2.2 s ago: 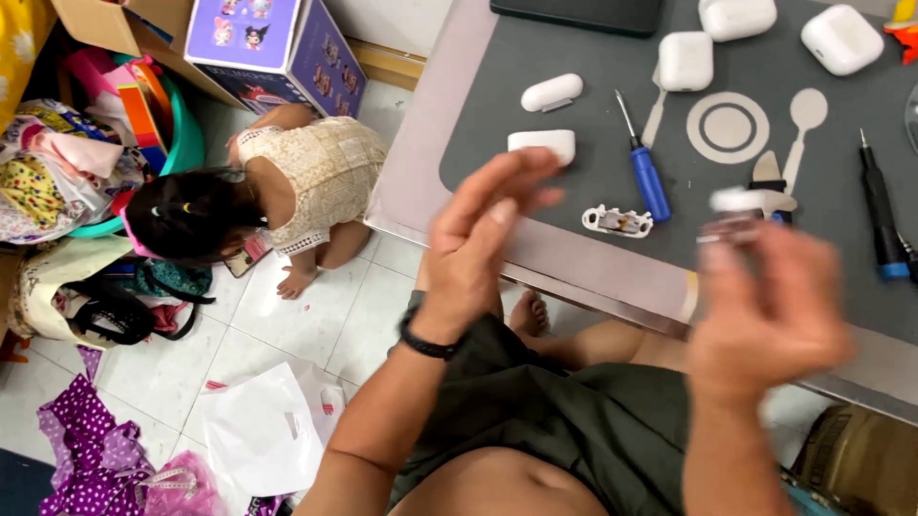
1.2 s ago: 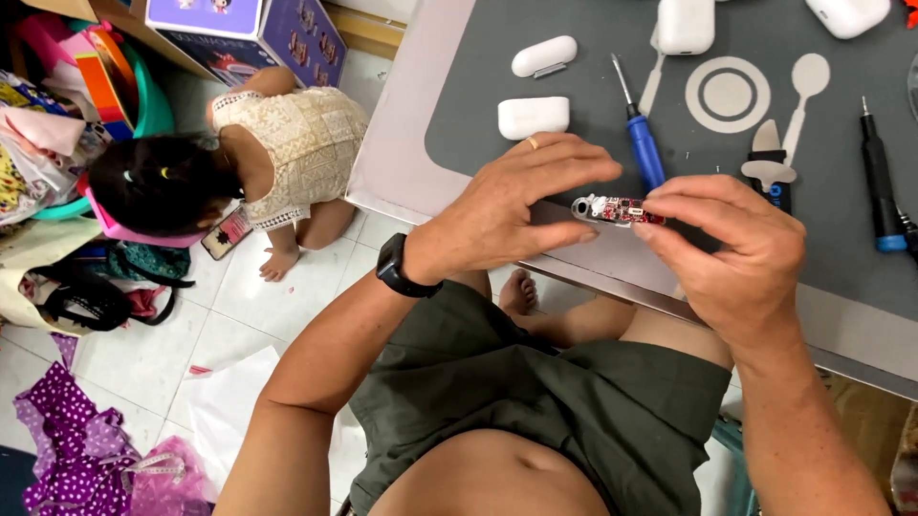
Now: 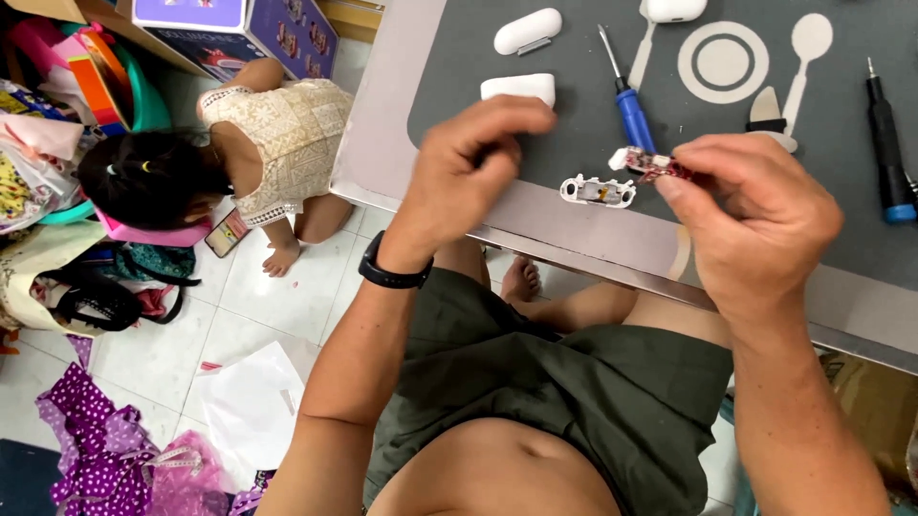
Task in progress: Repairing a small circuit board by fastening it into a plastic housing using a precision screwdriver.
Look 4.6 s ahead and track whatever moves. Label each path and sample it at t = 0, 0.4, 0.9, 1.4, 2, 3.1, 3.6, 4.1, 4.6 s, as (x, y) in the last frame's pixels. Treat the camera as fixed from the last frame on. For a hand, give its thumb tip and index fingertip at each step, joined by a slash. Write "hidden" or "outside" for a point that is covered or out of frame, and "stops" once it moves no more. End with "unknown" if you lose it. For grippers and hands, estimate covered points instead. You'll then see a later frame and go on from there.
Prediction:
small red circuit board: (653, 165) (654, 167) (667, 174) (620, 201) (595, 202) (598, 206) stops
white plastic inner housing: (597, 191) (598, 196) (589, 195) (589, 215) (585, 219) (585, 219) (585, 219) (585, 219) (598, 218)
left hand: (504, 156)/(550, 124) (589, 207)/(609, 152) (584, 234)/(604, 128) (578, 227)/(603, 152) (561, 198)/(584, 180) (559, 205)/(588, 187) (559, 197)/(590, 182) (550, 209)/(596, 172) (557, 213)/(592, 180)
right hand: (659, 165)/(679, 157) (662, 171)/(683, 159) (673, 186)/(699, 167) (627, 208)/(649, 187) (616, 211)/(624, 193) (618, 214)/(625, 201) (617, 218)/(623, 200) (624, 221)/(623, 208) (635, 221)/(639, 210)

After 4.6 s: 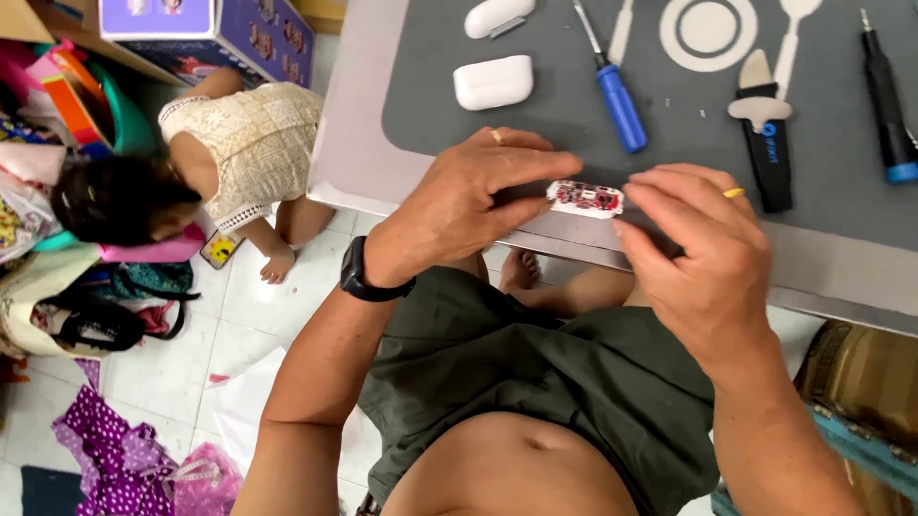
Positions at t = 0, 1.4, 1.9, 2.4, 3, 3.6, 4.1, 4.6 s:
small red circuit board: (587, 195) (586, 187) (588, 199) (585, 212) (577, 205) (625, 184) (635, 185) (653, 181)
white plastic inner housing: (585, 206) (621, 196) (626, 213) (627, 224) (619, 217) (624, 209) (624, 214) (650, 221)
left hand: (544, 203)/(577, 166) (590, 216)/(602, 161) (595, 225)/(615, 184) (597, 234)/(621, 200) (596, 227)/(619, 201) (602, 242)/(600, 166) (586, 206)/(609, 180) (630, 222)/(661, 205)
right hand: (626, 205)/(628, 193) (620, 216)/(630, 192) (610, 218)/(634, 203) (618, 228)/(636, 209) (608, 225)/(632, 201) (656, 199)/(671, 168) (666, 190)/(673, 159) (671, 182)/(658, 148)

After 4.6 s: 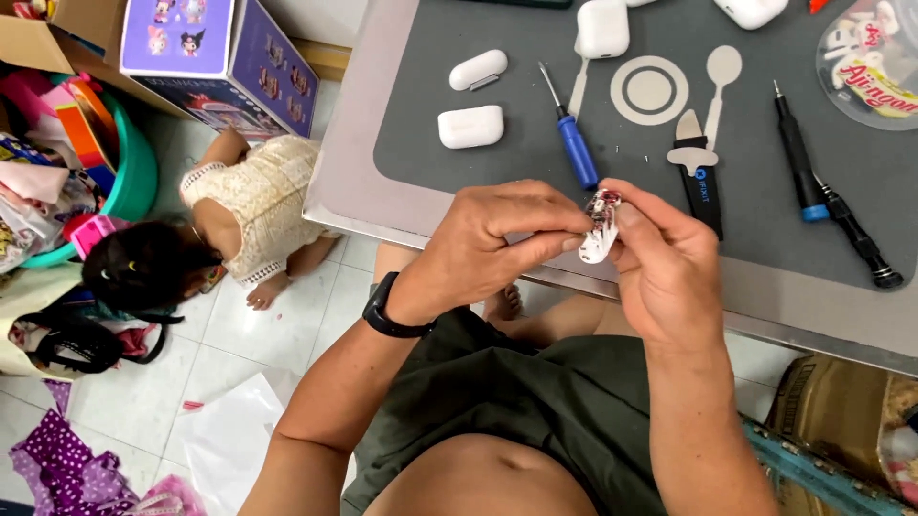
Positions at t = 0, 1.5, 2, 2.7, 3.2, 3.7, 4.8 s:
white plastic inner housing: (598, 239) (601, 232) (604, 231) (603, 229) (606, 233) (608, 229) (574, 239)
left hand: (579, 237)/(601, 222) (592, 252)/(593, 226) (589, 237)/(603, 215) (593, 233)/(592, 213) (593, 238)/(590, 216) (615, 237)/(610, 209) (590, 219)/(606, 201)
right hand: (622, 212)/(611, 184) (618, 189)/(615, 173) (611, 186)/(604, 171) (614, 183)/(609, 168) (624, 184)/(623, 169) (613, 188)/(600, 182) (614, 233)/(594, 205)

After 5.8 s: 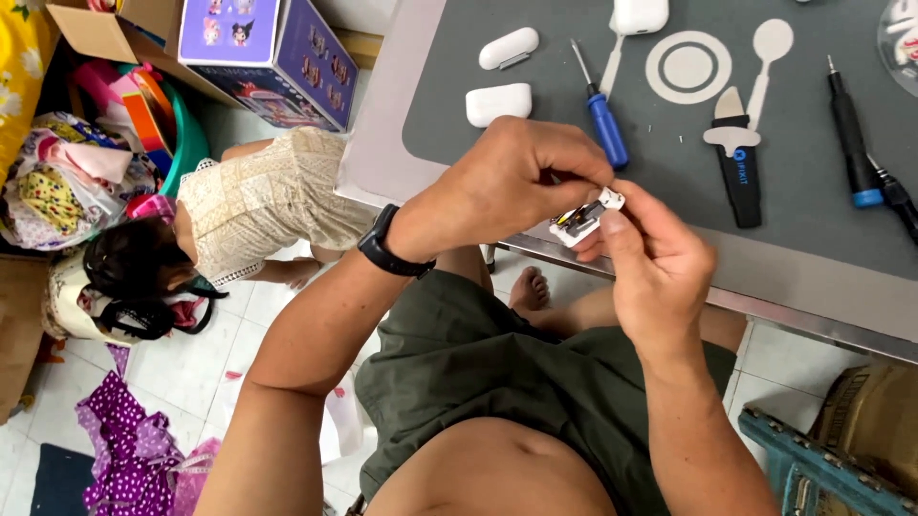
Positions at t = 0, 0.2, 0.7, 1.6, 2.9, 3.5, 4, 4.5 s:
small red circuit board: hidden hidden hidden hidden (600, 201) (600, 202) (571, 183) (569, 185)
white plastic inner housing: (587, 219) (588, 221) (585, 226) (601, 219) (584, 206) (588, 204) (571, 195) (572, 199)
left hand: (593, 184)/(609, 200) (596, 186)/(610, 202) (590, 197)/(617, 194) (593, 224)/(627, 187) (564, 211)/(587, 194) (592, 217)/(598, 187) (552, 186)/(572, 166) (550, 198)/(573, 153)
right hand: (610, 213)/(607, 179) (610, 216)/(609, 181) (613, 223)/(613, 193) (604, 228)/(621, 202) (623, 231)/(659, 198) (649, 232)/(655, 211) (609, 195)/(602, 173) (615, 203)/(608, 171)

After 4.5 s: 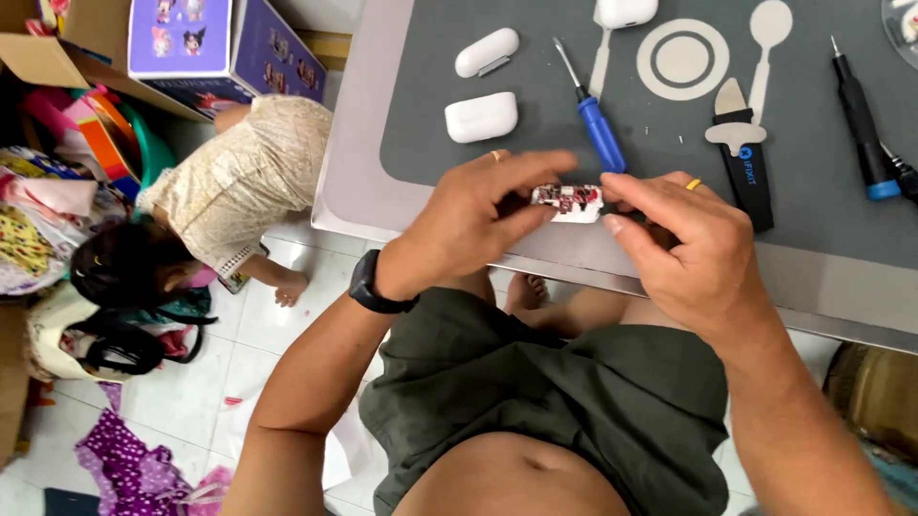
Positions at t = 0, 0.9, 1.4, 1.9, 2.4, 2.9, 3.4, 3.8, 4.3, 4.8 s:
small red circuit board: (568, 196) (547, 173) (558, 187) (562, 197) (568, 199) (564, 191) (584, 193) (564, 213) (560, 201) (555, 219)
white plastic inner housing: (572, 211) (551, 191) (556, 206) (555, 218) (555, 217) (562, 211) (575, 212) (560, 223) (586, 211) (587, 225)
left hand: (548, 210)/(570, 162) (527, 192)/(542, 146) (538, 223)/(547, 178) (536, 228)/(540, 193) (548, 232)/(559, 177) (537, 229)/(552, 207) (552, 222)/(558, 172) (574, 235)/(568, 173) (572, 220)/(572, 179) (578, 224)/(590, 202)
right hand: (618, 211)/(609, 179) (553, 209)/(585, 155) (568, 227)/(593, 180) (582, 236)/(605, 187) (585, 220)/(596, 190) (612, 226)/(603, 217) (608, 213)/(615, 200) (589, 230)/(603, 195) (582, 228)/(600, 192) (590, 230)/(602, 198)

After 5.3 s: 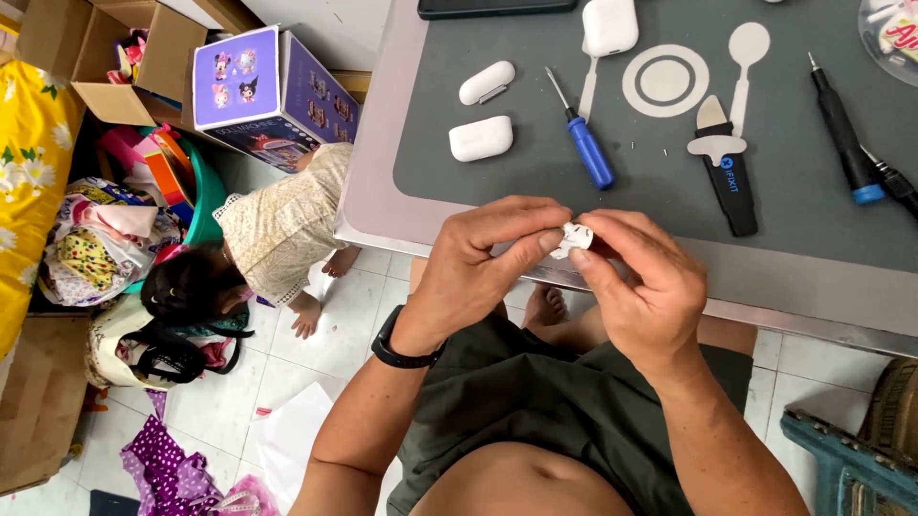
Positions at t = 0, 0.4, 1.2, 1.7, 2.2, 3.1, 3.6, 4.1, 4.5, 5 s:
small red circuit board: (551, 235) (558, 241) (554, 217) (583, 224) (594, 234) (581, 232) (560, 222) (552, 220) (551, 226) (564, 227)
white plastic inner housing: (571, 239) (574, 234) (556, 232) (584, 242) (592, 257) (575, 250) (558, 237) (552, 232) (552, 235) (563, 238)
left hand: (554, 239)/(571, 211) (579, 270)/(580, 202) (549, 246)/(552, 195) (534, 258)/(537, 211) (540, 254)/(561, 233) (531, 241)/(546, 223) (532, 228)/(536, 208) (499, 231)/(519, 216) (519, 244)/(539, 212) (542, 234)/(550, 221)
right hand: (577, 243)/(586, 218) (588, 235)/(597, 212) (580, 245)/(589, 198) (613, 234)/(615, 218) (611, 250)/(631, 218) (610, 243)/(619, 236) (593, 234)/(590, 225) (580, 223)/(576, 218) (618, 224)/(582, 227) (588, 231)/(590, 210)

